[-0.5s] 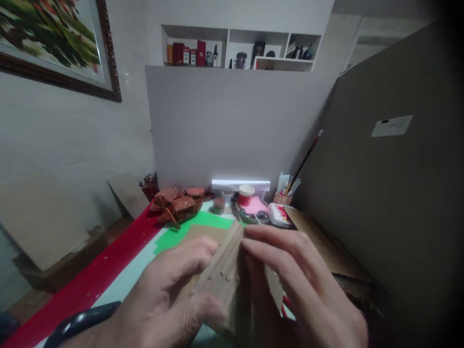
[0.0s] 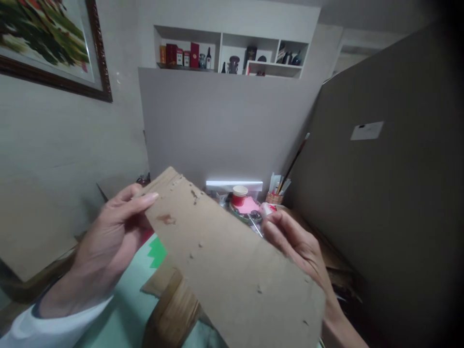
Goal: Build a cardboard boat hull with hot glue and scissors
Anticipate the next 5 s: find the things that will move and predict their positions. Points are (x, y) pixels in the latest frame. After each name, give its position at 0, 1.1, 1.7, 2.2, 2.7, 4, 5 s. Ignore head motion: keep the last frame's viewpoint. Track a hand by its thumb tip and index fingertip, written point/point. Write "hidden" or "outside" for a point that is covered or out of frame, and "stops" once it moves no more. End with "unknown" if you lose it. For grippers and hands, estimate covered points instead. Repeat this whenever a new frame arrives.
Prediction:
corrugated cardboard strip: (232, 271) (239, 299) (245, 298) (271, 227) hidden (215, 301) (229, 305)
left hand: (160, 195)/(143, 204) (178, 203)/(172, 206) (194, 213)/(180, 236) (181, 227)/(185, 225) (174, 246)/(175, 257) (202, 240)/(203, 254) (227, 317)/(244, 222)
right hand: (263, 219)/(268, 242) (282, 267)/(292, 295) (320, 241)/(311, 255) (322, 226)/(315, 231) unknown

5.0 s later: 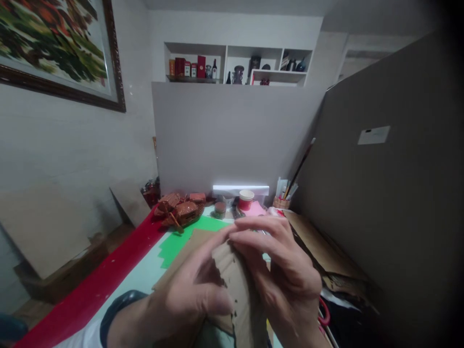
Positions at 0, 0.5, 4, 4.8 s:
corrugated cardboard strip: (241, 295) (240, 284) outside (211, 232)
left hand: (240, 301)/(253, 223) (258, 316)/(250, 226) unknown
right hand: (245, 242)/(231, 241) (259, 271)/(267, 308) (286, 327)/(281, 301) (223, 254)/(220, 254)

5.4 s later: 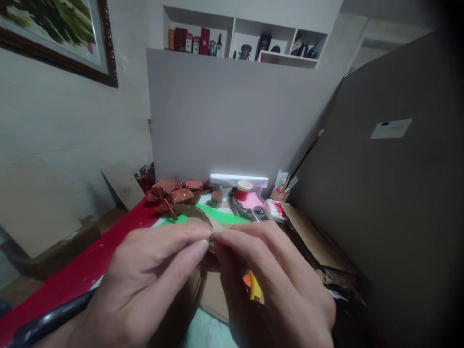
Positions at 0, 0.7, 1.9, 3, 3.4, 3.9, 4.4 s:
corrugated cardboard strip: (199, 217) (180, 223) (204, 211) (213, 253) (219, 264) (211, 244) (214, 246)
left hand: (210, 243)/(250, 238) (204, 253)/(225, 283) (201, 242)/(220, 256) (215, 245)/(212, 235) (212, 242)/(207, 230) (209, 236)/(194, 219) (215, 246)/(195, 229)
right hand: (225, 240)/(216, 239) (231, 246)/(224, 264) (229, 245)/(223, 259) (218, 243)/(213, 240) (217, 234)/(214, 233) (210, 250)/(209, 244) (219, 243)/(220, 261)

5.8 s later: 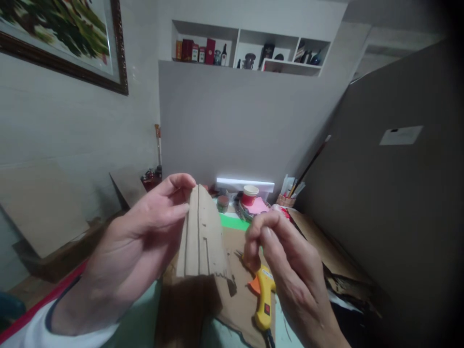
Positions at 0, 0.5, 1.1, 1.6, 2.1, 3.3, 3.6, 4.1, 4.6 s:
corrugated cardboard strip: hidden (203, 262) (250, 245) (251, 254) (239, 211) (223, 219) (221, 220) (218, 225) (220, 233)
right hand: (259, 224)/(248, 242) (240, 232)/(243, 214) (260, 218)/(257, 219) (259, 218)/(254, 226) (242, 246)/(239, 233) (247, 251)/(244, 258) (245, 248)/(243, 257) (245, 243)/(245, 256) (239, 243)/(240, 255)

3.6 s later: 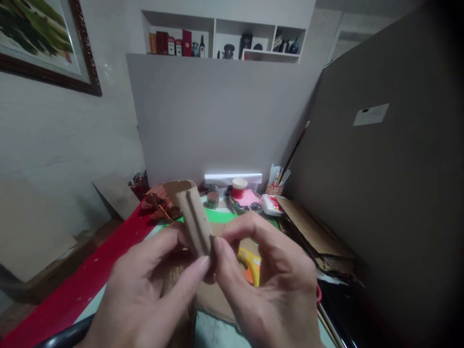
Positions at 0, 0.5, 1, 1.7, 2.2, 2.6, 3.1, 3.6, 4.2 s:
corrugated cardboard strip: (194, 218) (191, 223) (193, 231) (189, 231) (191, 229) (196, 226) (191, 230) (188, 226) (196, 240)
left hand: (221, 264)/(214, 241) (216, 272)/(215, 230) (213, 259)/(211, 215) (205, 249)/(202, 211) (202, 249)/(200, 210) (203, 249)/(202, 208) (199, 246)/(201, 207) (209, 271)/(218, 226) (214, 276)/(223, 243)
right hand: (220, 244)/(217, 254) (220, 238)/(220, 252) (213, 240)/(215, 252) (215, 235)/(216, 245) (228, 223)/(229, 240) (231, 235)/(227, 244) (214, 250)/(206, 243) (225, 261)/(200, 239) (219, 244)/(207, 256)

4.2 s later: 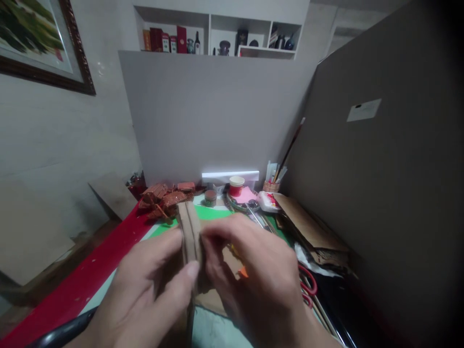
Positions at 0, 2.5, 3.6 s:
corrugated cardboard strip: (190, 237) (215, 230) (215, 234)
left hand: (208, 271)/(217, 239) (185, 227)/(180, 182) (188, 221)/(189, 208)
right hand: (212, 240)/(200, 251) (228, 212)/(228, 221) (226, 210)/(229, 223)

